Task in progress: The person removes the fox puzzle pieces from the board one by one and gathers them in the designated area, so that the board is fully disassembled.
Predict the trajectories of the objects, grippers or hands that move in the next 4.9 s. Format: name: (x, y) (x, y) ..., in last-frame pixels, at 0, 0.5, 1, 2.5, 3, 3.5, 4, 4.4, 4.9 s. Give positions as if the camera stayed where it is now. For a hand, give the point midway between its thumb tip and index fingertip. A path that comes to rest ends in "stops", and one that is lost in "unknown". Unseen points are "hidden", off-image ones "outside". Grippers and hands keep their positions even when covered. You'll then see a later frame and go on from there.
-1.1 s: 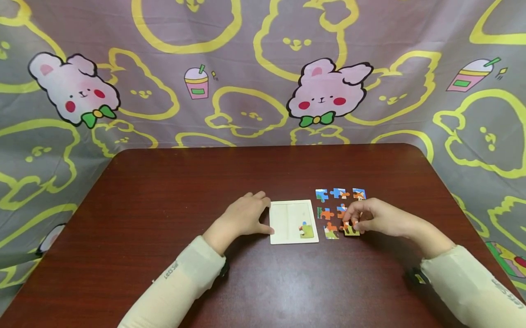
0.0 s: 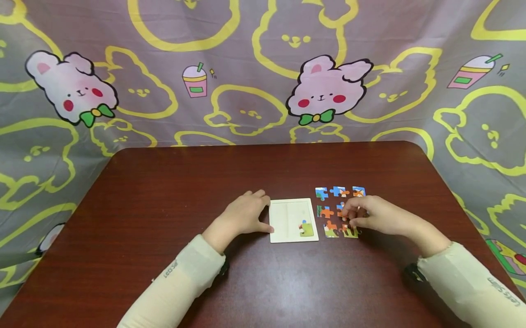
green corner puzzle piece with blue tab: (307, 230) (307, 230) (306, 229) (306, 231) (309, 231) (318, 227) (338, 224) (358, 224) (371, 229)
right hand: (346, 222) (317, 225) (306, 229) (308, 227) (308, 225) (319, 222) (339, 219) (357, 218) (369, 220)

